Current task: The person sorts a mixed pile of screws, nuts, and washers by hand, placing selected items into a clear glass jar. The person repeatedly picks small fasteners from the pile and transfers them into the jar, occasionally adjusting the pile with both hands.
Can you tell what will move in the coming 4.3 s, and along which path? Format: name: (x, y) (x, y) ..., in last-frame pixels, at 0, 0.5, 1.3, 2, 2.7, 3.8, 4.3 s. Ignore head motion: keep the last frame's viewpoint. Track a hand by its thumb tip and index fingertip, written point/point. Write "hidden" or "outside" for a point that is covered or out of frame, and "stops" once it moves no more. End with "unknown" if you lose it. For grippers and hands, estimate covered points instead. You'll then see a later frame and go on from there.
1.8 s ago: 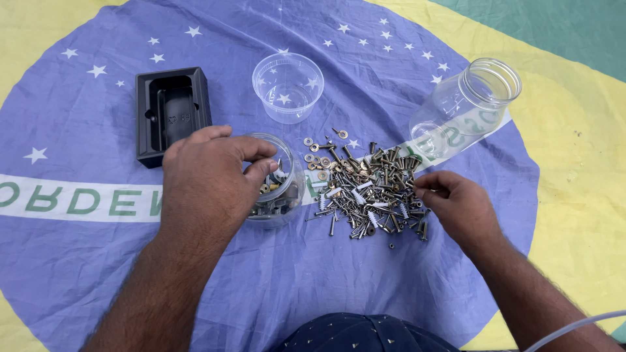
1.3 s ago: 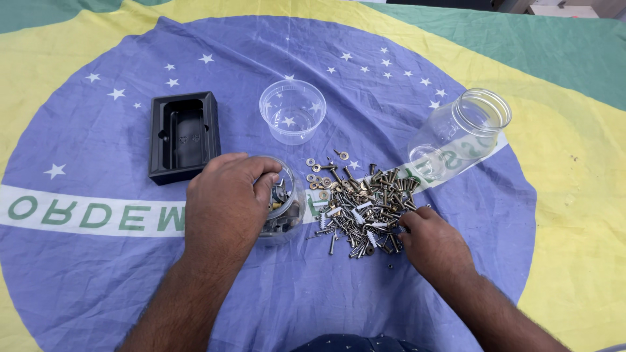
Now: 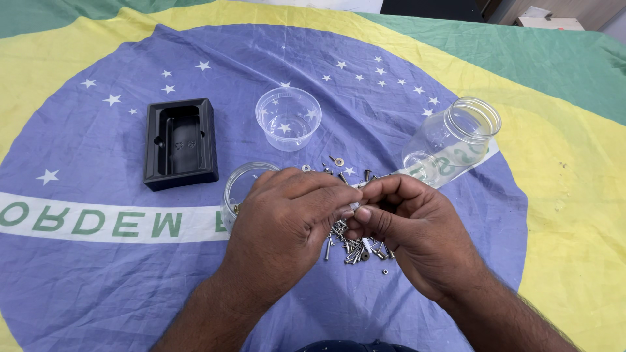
white plastic wall plug: (353, 206) (267, 187) hidden hidden hidden hidden hidden
white plastic wall plug: (367, 245) (367, 245) (366, 239) (347, 203) (272, 166) hidden hidden
white plastic wall plug: (374, 230) (374, 230) (374, 230) (374, 230) (374, 230) (374, 225) (364, 189)
left hand: (345, 213)/(356, 192) (266, 198)/(256, 192) (277, 192)/(274, 179) (339, 208)/(347, 186) (270, 173)/(265, 153) (269, 195)/(259, 174) (314, 196)/(317, 171)
right hand: (367, 208)/(362, 197) (394, 205)/(391, 199) (372, 249)/(379, 243) (362, 209)/(350, 201) (382, 204)/(379, 189) (376, 229)/(378, 222) (367, 201)/(359, 195)

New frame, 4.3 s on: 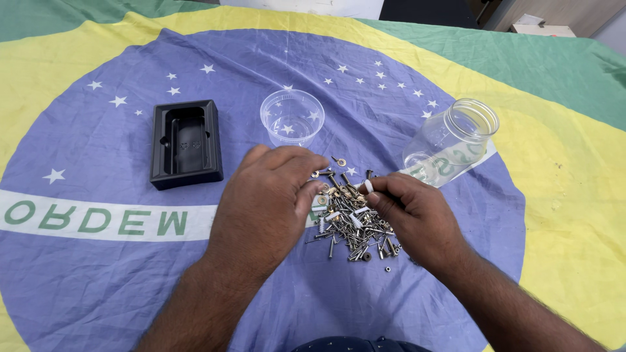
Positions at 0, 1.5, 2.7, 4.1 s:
white plastic wall plug: (355, 221) hidden (340, 194) hidden
left hand: (320, 191)/(323, 167) (272, 195)/(262, 172) (324, 198)/(328, 166) (282, 196)/(283, 181)
right hand: (371, 198)/(364, 193) (370, 234)/(348, 219) (352, 198)/(354, 189) (362, 216)/(365, 206)

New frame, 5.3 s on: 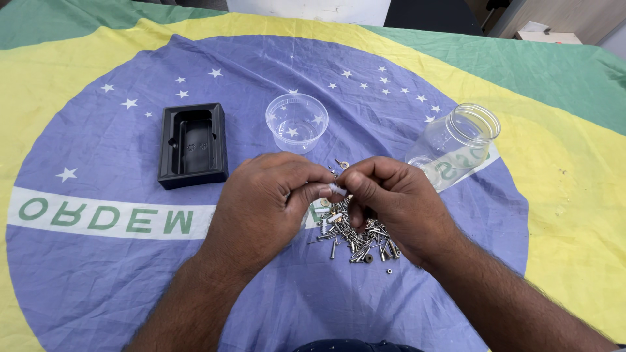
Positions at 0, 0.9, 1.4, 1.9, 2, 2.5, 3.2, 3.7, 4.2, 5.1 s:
white plastic wall plug: (335, 218) (334, 218) hidden hidden hidden (334, 192) (337, 176) hidden hidden hidden
left hand: (333, 192)/(329, 183) (275, 180)/(275, 171) (269, 180)/(270, 170) (269, 181)/(269, 170) (270, 180)/(270, 171) (290, 174)/(288, 164) (331, 184)/(334, 171) (263, 182)/(265, 171) (272, 195)/(269, 175) (272, 187)/(272, 171)
right hand: (353, 176)/(341, 185) (336, 225)/(331, 215) (329, 226)/(334, 218) (331, 220)/(337, 204) (332, 218)/(338, 201) (339, 200)/(342, 191) (355, 170)/(343, 177) (340, 237)/(324, 221) (341, 244)/(326, 225) (333, 215)/(329, 207)

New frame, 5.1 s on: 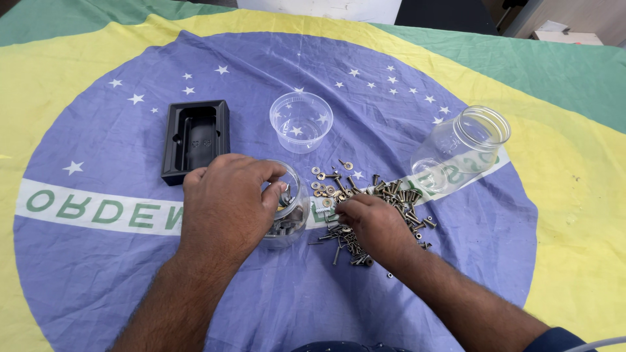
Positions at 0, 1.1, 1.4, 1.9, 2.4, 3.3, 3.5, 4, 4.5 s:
clear jar with mixed hardware: (288, 208) (288, 208) (288, 208) (281, 199) (275, 195) (331, 176) (352, 149) (387, 107) (384, 108)
left hand: (281, 189)/(281, 173) (290, 189)/(290, 178) (284, 197)/(277, 174) (308, 225)/(264, 147) (308, 225)/(248, 153) (363, 220)/(320, 142) (383, 195)/(343, 115) (321, 170)/(306, 128) (319, 178)/(309, 137)
right hand: (341, 218)/(337, 210) (368, 166)/(348, 168) (387, 170)/(367, 176) (465, 166)/(445, 171) (422, 206)/(415, 200) (356, 222)/(359, 179) (379, 180)/(369, 169) (403, 115)/(413, 109) (402, 107)/(408, 94)

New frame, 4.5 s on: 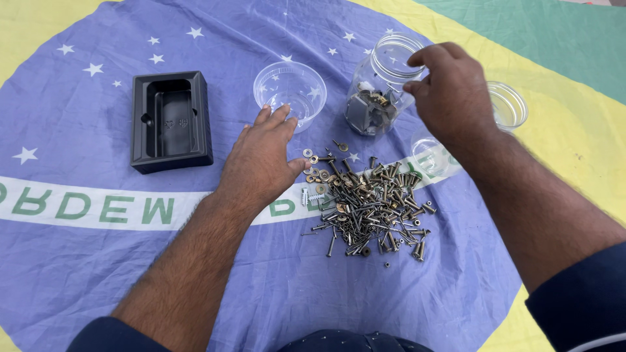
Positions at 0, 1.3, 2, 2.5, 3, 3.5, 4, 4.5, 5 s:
empty clear jar: (494, 115) (494, 115) (494, 115) (494, 115) (494, 115) (494, 115) (462, 144) (258, 230) (223, 203)
pile of screws and washers: (372, 203) (372, 203) (363, 206) (364, 204) (369, 201) (371, 207) (365, 226) (365, 226) (367, 208)
left hand: (305, 168)/(293, 119) (297, 174)/(288, 141) (355, 238)/(345, 179) (356, 239)/(357, 193) (353, 248)/(357, 210) (353, 238)/(357, 200) (320, 225)/(302, 182) (296, 277)/(210, 202) (262, 245)/(178, 198)
right hand: (403, 86)/(411, 69) (506, 140)/(523, 123) (368, 242)/(382, 197) (364, 242)/(368, 201) (365, 257)/(363, 218) (422, 183)/(445, 157) (492, 163)/(494, 150) (293, 254)/(267, 241) (286, 230)/(282, 196)

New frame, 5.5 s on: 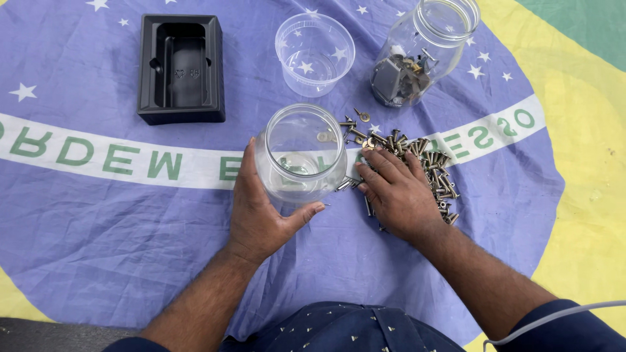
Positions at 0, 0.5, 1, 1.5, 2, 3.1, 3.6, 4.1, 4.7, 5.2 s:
empty clear jar: (303, 156) (325, 158) stops
pile of screws and washers: (411, 171) (418, 185) stops
white plastic wall plug: hidden hidden hidden outside (473, 14) hidden hidden hidden hidden hidden
small metal screw: hidden hidden hidden hidden hidden hidden hidden hidden (452, 165) (425, 175)
left hand: (321, 211)/(252, 142) (329, 215)/(281, 145) (326, 214)/(283, 145) (291, 160)/(224, 103) (416, 34)/outside (392, 85)/(413, 12) (362, 192)/(382, 186) (409, 263)/(424, 268) (402, 231)/(417, 229) (443, 201)/(448, 161)
right hand: (363, 190)/(358, 166) (384, 178)/(370, 165) (399, 143)/(390, 138) (514, 0)/outside (474, 17)/(475, 5) (475, 112)/(475, 88) (444, 177)/(444, 165) (443, 181)/(445, 166) (451, 171)/(455, 160) (433, 179)/(423, 170)

